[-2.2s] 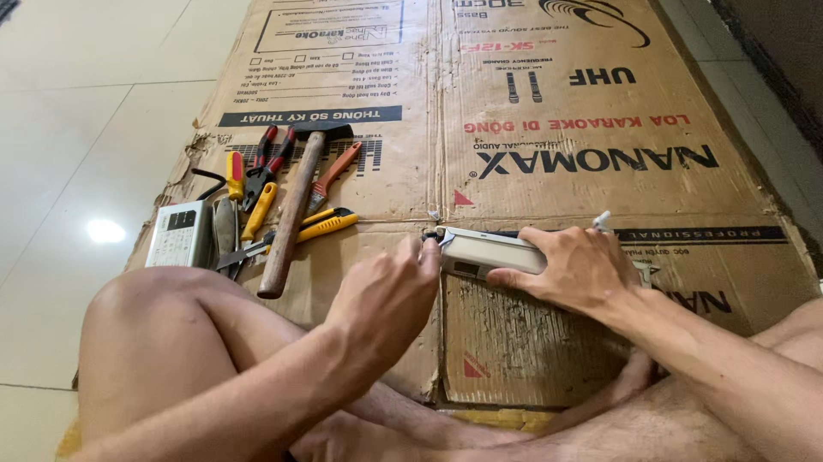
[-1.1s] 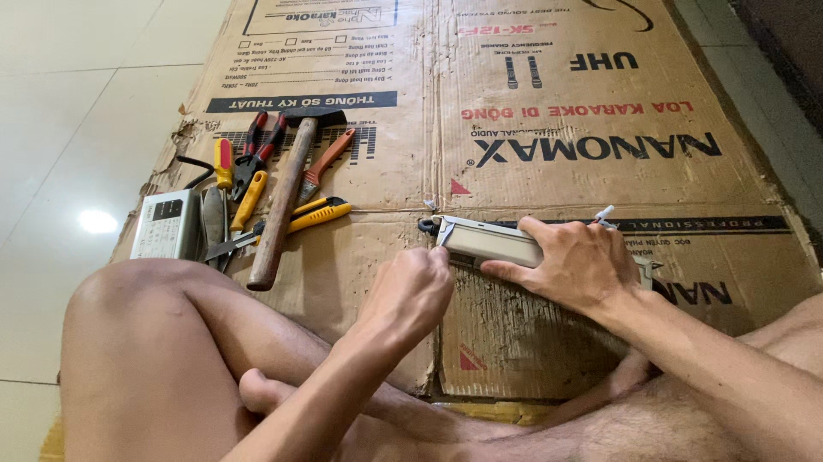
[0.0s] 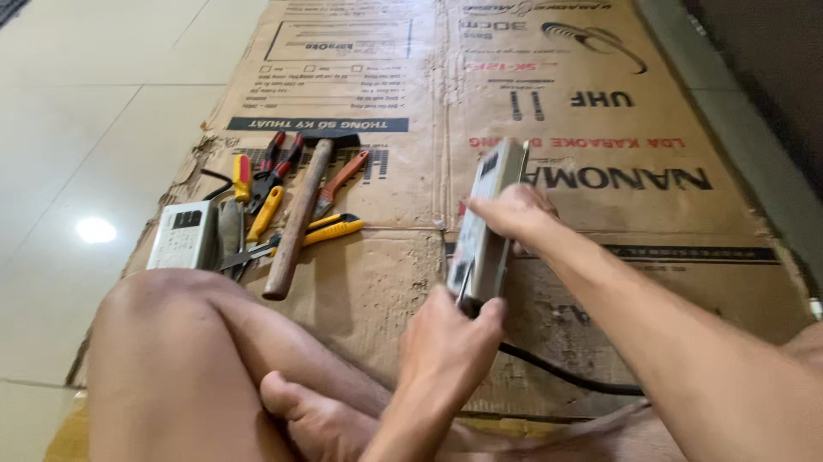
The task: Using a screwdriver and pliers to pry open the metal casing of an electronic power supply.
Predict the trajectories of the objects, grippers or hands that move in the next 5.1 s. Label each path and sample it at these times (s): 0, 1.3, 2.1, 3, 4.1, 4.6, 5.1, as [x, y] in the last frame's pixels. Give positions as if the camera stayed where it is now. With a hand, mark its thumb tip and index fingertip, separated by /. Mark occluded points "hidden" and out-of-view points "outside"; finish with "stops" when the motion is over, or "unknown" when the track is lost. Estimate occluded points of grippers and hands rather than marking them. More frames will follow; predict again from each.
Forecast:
long metal power supply with cables: [489, 221] [445, 304] [441, 306] [444, 304] [451, 301] stops
flathead screwdriver with amber handle: [457, 308] [408, 220] [404, 240] [406, 243] [413, 240] [412, 237] [406, 239]
left hand: [492, 303]/[472, 316] [431, 220]/[436, 231] [424, 231]/[430, 230] [427, 231]/[425, 257] [428, 219]/[431, 252] [425, 216]/[428, 242] [421, 249]/[415, 254]
right hand: [465, 199]/[507, 215] [431, 279]/[468, 235] [430, 293]/[458, 236] [420, 285]/[457, 232] [422, 280]/[463, 231] [431, 279]/[468, 230] [429, 282]/[467, 232]

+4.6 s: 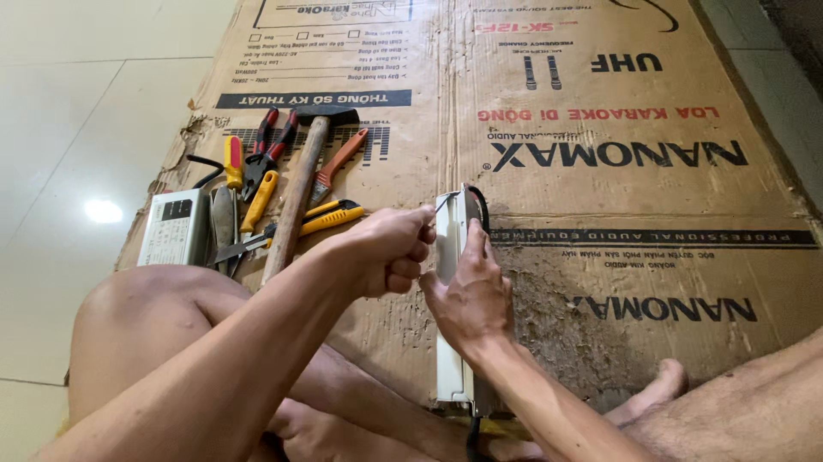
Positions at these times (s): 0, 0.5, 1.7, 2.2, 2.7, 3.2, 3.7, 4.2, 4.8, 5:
long metal power supply with cables: [458, 296] [461, 297] [523, 278] [523, 279] [526, 277] [524, 274] [530, 274] [533, 268] [530, 275] [529, 276]
flathead screwdriver with amber handle: [414, 228] [407, 230] [419, 242] [420, 239] [421, 238] [399, 316] stops
hammer with wooden handle: [298, 196] [298, 196] [298, 196] [298, 196] [298, 196] [298, 196] [292, 195] [282, 191] stops
paintbrush with orange handle: [333, 164] [333, 164] [333, 164] [333, 164] [333, 164] [333, 164] [333, 164] [342, 152] [357, 183] [357, 183]
yellow and black utility knife: [315, 219] [315, 219] [315, 219] [315, 219] [315, 219] [315, 219] [315, 219] [316, 219] [312, 280] [312, 279]
left hand: [429, 205]/[433, 234] [425, 242]/[418, 245] [445, 235]/[429, 271] [434, 220]/[434, 266] [437, 215]/[435, 260] [375, 226]/[361, 236] [296, 238]/[298, 221] [334, 185]/[331, 169] [364, 240]/[361, 237] [307, 189]/[301, 182]
right hand: [436, 273]/[476, 219] [434, 278]/[475, 221] [484, 281]/[493, 229] [483, 275]/[492, 223] [484, 277]/[494, 227] [482, 281]/[491, 235] [489, 270]/[505, 236] [489, 265]/[506, 230] [492, 275]/[508, 239] [489, 274]/[505, 241]

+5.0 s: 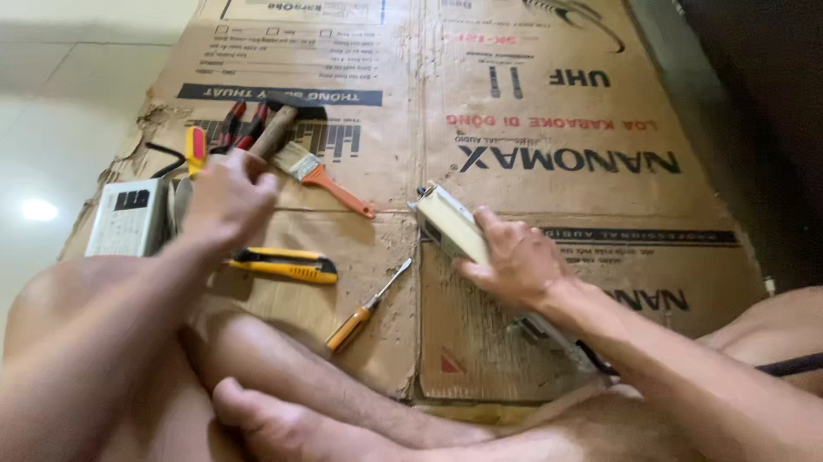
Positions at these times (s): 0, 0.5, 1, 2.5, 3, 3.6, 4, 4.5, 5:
long metal power supply with cables: [495, 268] [498, 264] [503, 261] [534, 260] [537, 267] [536, 263] [537, 257] stops
red and black pliers: [239, 132] [242, 137] [244, 149] [333, 245] [389, 249] [427, 257] [426, 245] [428, 252] [343, 216]
left hand: [278, 181]/[272, 175] [246, 168]/[215, 171] [261, 161]/[244, 172] [344, 271]/[301, 252] [366, 267]/[358, 271] [403, 284]/[383, 273] [408, 262]/[396, 264] [409, 286]/[403, 274] [352, 231]/[322, 246]
right hand: [458, 266]/[473, 235] [460, 258]/[481, 229] [464, 253]/[486, 233] [483, 269]/[506, 240] [482, 269]/[511, 243] [483, 264]/[509, 241] stops

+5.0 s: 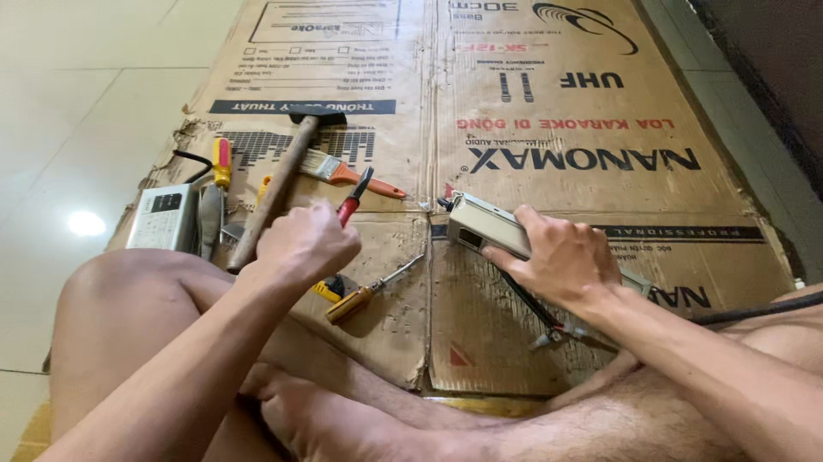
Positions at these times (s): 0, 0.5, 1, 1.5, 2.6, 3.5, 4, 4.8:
flathead screwdriver with amber handle: [370, 289] [371, 297] [397, 245] [406, 258] [433, 277] [445, 275] [458, 267] [455, 270]
red and black pliers: [346, 210] [328, 239] stops
left hand: [356, 227]/[330, 244] [370, 322]/[364, 299] [404, 259]/[391, 252] [424, 255]/[401, 259] [449, 257]/[434, 309] [465, 269]/[440, 300] [469, 259]/[464, 311] [471, 255]/[451, 297]
right hand: [485, 254]/[516, 239] [478, 271]/[503, 242] stops

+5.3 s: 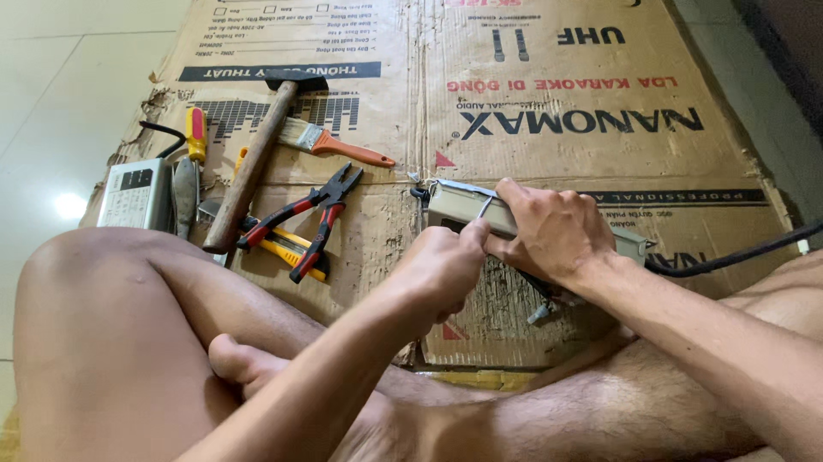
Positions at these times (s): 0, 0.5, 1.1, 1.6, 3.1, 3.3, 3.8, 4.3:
long metal power supply with cables: [531, 226] [533, 229] [531, 226] [531, 224] [516, 220] stops
flathead screwdriver with amber handle: [465, 237] [477, 251] [469, 247] [462, 237] [463, 235] [465, 240] [445, 237] [464, 243]
left hand: [476, 226]/[479, 287] [497, 230]/[478, 276] [500, 242]/[458, 272] [487, 231]/[455, 268] [490, 238]/[453, 270] [476, 225]/[466, 280] [466, 226]/[445, 268] [500, 224]/[461, 275]
right hand: [473, 228]/[505, 210] [491, 241]/[513, 217] [483, 240]/[513, 216] [469, 240]/[508, 210] [486, 247]/[525, 220] [481, 246]/[517, 210] [488, 244]/[521, 216] [486, 245]/[522, 220]

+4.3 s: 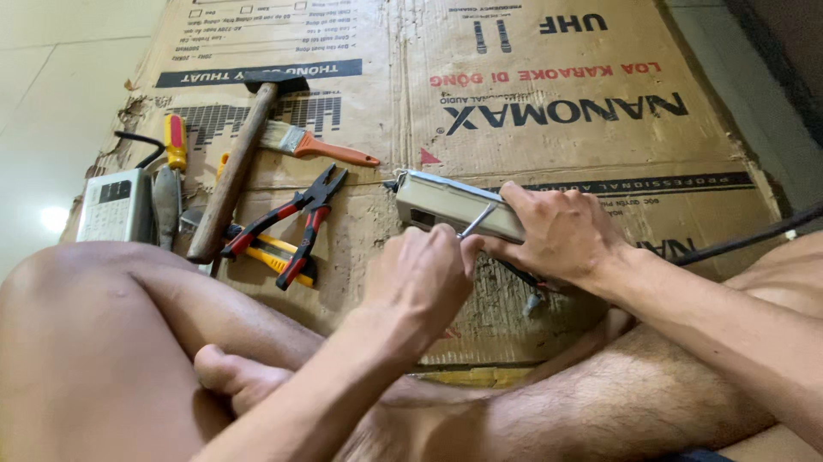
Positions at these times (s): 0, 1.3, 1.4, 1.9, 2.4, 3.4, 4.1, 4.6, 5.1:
long metal power supply with cables: [502, 219] [497, 222] [491, 217] [488, 215] [484, 210] [461, 202] [450, 194] stops
flathead screwdriver with amber handle: [450, 245] [467, 251] [463, 247] [468, 248] [479, 253] [491, 251] [492, 233] [500, 231] [503, 233]
left hand: [484, 224]/[449, 277] [492, 250]/[454, 275] [483, 240]/[453, 272] [487, 221]/[465, 271] [490, 224]/[481, 283] [501, 230]/[486, 286] [511, 214]/[511, 273] [511, 213]/[521, 265] [521, 211]/[519, 258]
right hand: [474, 245]/[509, 218] [508, 261]/[542, 231] [497, 252]/[531, 221] [491, 247]/[530, 219] [501, 243]/[527, 226] [519, 253]/[547, 225] [513, 239]/[539, 209] [531, 230]/[542, 227] [518, 234]/[540, 218]

